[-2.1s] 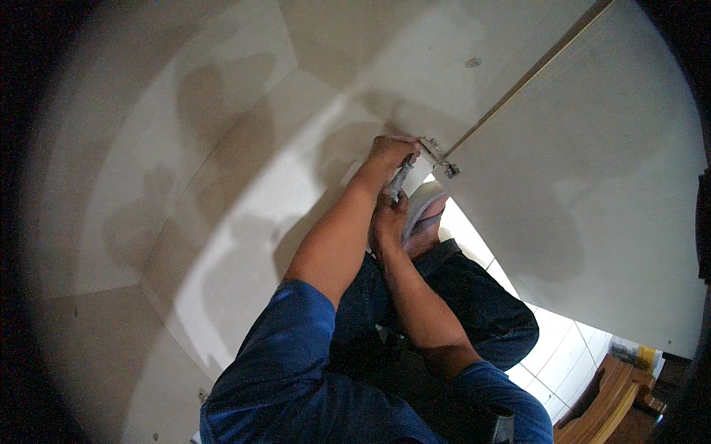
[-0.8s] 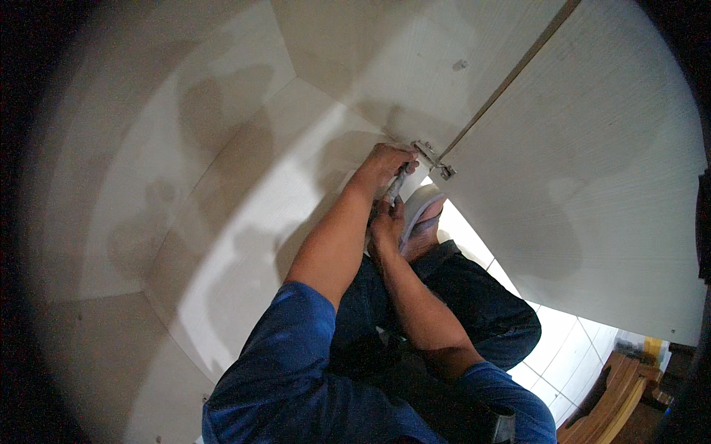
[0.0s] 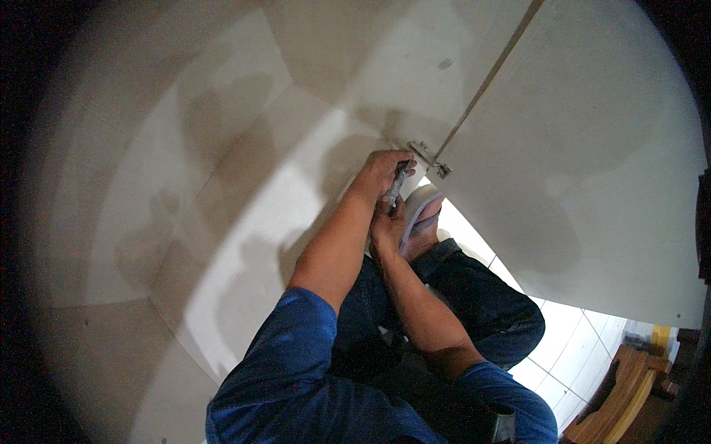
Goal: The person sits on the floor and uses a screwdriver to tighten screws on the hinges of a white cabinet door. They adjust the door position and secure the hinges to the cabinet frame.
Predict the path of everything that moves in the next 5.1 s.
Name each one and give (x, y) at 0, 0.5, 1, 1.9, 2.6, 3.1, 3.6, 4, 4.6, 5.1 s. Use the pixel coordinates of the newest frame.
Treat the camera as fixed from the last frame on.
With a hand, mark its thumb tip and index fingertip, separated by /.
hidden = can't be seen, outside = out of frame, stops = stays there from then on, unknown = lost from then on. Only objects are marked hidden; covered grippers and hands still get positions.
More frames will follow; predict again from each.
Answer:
left hand: (410, 153)/(411, 155) (410, 151)/(410, 153) (410, 154)/(411, 153) (412, 155)/(404, 143) (413, 153)/(401, 143) (411, 154)/(402, 144) (409, 154)/(409, 154) stops
right hand: (385, 194)/(388, 192) (381, 193)/(385, 190) (382, 195)/(392, 195) (377, 189)/(379, 182) (371, 190)/(384, 185) (387, 189)/(378, 188) (389, 189)/(376, 186) (388, 185)/(379, 179) (399, 186)/(383, 183) (394, 186)/(382, 184)

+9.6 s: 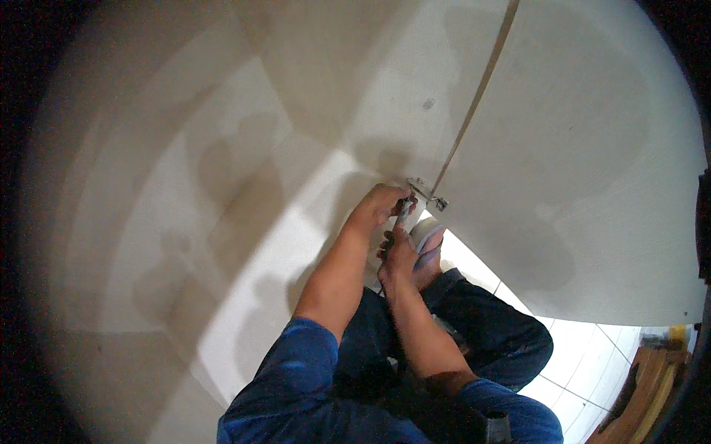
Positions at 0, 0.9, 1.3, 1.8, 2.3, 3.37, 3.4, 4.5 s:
right hand: (405, 224)/(391, 229) (406, 223)/(391, 226) (404, 220)/(390, 227) (403, 217)/(387, 222) (403, 214)/(381, 210) (400, 221)/(372, 218) (399, 219)/(375, 219) (399, 214)/(378, 209)

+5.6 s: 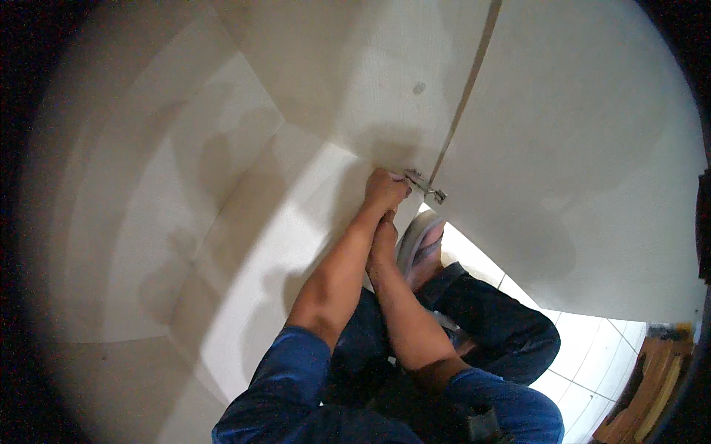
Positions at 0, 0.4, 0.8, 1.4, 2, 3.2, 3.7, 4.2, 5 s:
screwdriver with mottled grey handle: hidden hidden hidden hidden (371, 269) (662, 380) (591, 361) (553, 398) outside
left hand: (408, 186)/(402, 185) (407, 182)/(392, 179) (408, 179)/(395, 177) (407, 190)/(398, 187) (380, 219)/(382, 208) (648, 387)/(670, 367) (594, 371)/(598, 355) (555, 403)/(562, 387) (397, 438)/(387, 432)
right hand: (393, 206)/(372, 207) (403, 208)/(372, 203) (396, 203)/(375, 210) (393, 211)/(375, 210) (543, 331)/(539, 321) (518, 427)/(519, 438) (514, 430)/(517, 441) unknown

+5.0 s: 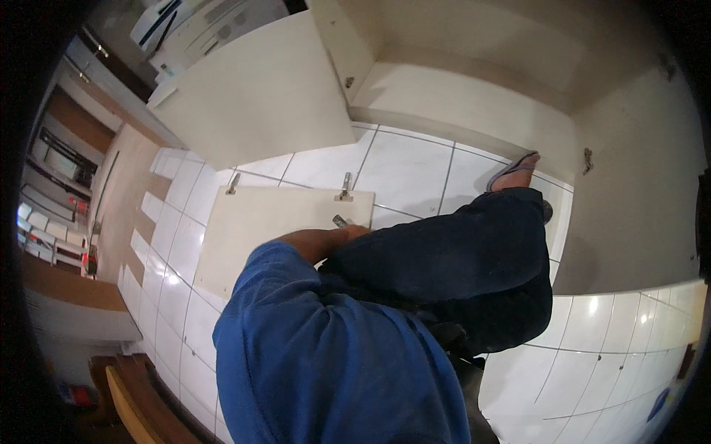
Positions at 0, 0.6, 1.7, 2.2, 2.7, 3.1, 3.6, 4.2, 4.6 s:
screwdriver with mottled grey handle: (342, 223) (326, 225) (268, 240) hidden hidden hidden hidden (433, 92) (480, 106)
white hinged cabinet door with bar handle: (639, 189) (639, 189) (664, 208) (657, 177) (594, 81) (573, 65) (580, 68) stops
left hand: (375, 242)/(375, 235) (357, 255)/(353, 243) (298, 270)/(298, 251) (319, 246)/(311, 237) (342, 216)/(332, 212) (341, 201)/(331, 199) (326, 174)/(319, 175) (446, 51)/(446, 56) (495, 67)/(492, 78)

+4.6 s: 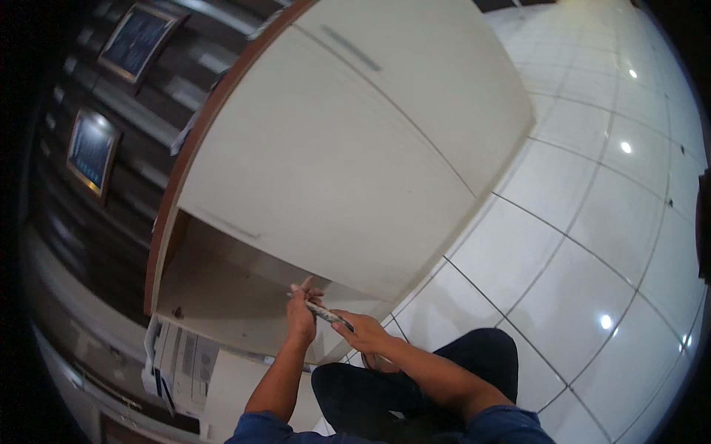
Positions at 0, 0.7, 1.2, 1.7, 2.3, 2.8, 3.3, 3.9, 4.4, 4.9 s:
screwdriver with mottled grey handle: (322, 312) (348, 294) (362, 294) (377, 281) (376, 303) (392, 311) (390, 313) (410, 334) (400, 301) (413, 314)
white hinged cabinet door with bar handle: (328, 178) (328, 178) (319, 170) (337, 171) (347, 160) (350, 165) (338, 167) (354, 168) (410, 107) (411, 107)
left hand: (292, 284)/(312, 280) (270, 248)/(250, 253) (271, 225)/(251, 224) (318, 261)/(294, 255) (336, 278)/(334, 274) (342, 260)/(345, 252) (339, 265)/(349, 261) (374, 300)/(373, 290) (412, 323)/(396, 297) (417, 320)/(400, 296)
right hand: (333, 326)/(332, 312) (351, 306)/(355, 294) (362, 301)/(366, 292) (382, 289)/(381, 285) (380, 314)/(383, 304) (394, 321)/(398, 312) (390, 325)/(395, 315) (397, 335)/(399, 320) (405, 313)/(407, 300) (417, 329)/(419, 314)

